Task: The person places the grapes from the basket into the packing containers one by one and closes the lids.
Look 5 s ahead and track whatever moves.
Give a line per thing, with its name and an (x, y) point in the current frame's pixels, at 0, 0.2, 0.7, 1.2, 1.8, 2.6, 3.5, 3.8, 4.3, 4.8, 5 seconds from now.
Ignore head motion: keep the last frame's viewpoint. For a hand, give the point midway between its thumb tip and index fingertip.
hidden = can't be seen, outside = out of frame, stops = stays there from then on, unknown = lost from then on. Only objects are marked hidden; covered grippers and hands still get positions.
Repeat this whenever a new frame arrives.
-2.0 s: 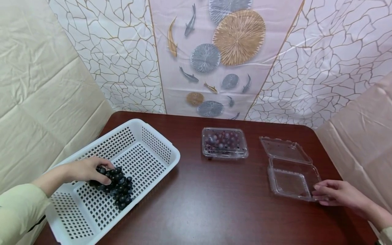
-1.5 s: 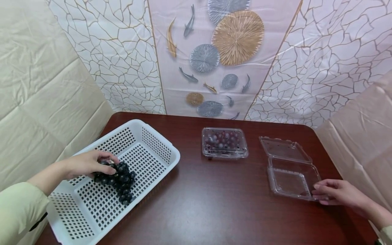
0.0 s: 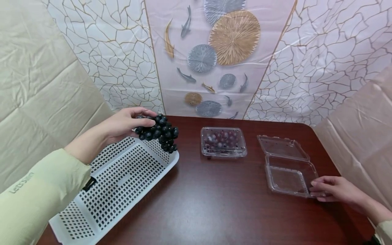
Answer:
bunch of black grapes: (159, 131) (170, 129) (202, 127) (228, 134) (264, 145) (287, 164) (286, 176) stops
left hand: (161, 119) (171, 116) (204, 114) (232, 121) (267, 132) (290, 152) (293, 167) (291, 170) (286, 171) (281, 167) (280, 165)
right hand: (314, 185) (313, 185) (312, 185) (311, 184) (312, 184) (308, 183) (306, 183) stops

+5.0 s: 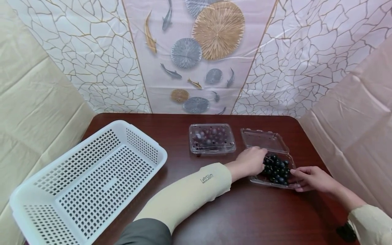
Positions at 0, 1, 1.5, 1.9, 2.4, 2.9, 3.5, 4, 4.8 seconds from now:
left hand: (268, 158) (262, 145) unknown
right hand: (292, 175) (292, 175) (293, 175) (294, 175) (293, 173) (294, 168) (304, 163) (307, 172) (303, 180)

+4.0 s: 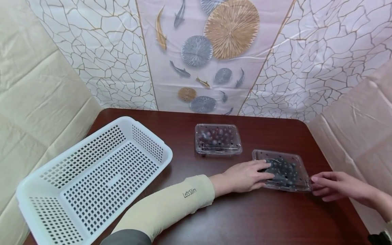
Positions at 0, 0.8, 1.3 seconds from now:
left hand: (272, 179) (272, 178) (261, 175)
right hand: (316, 179) (311, 187) (310, 187)

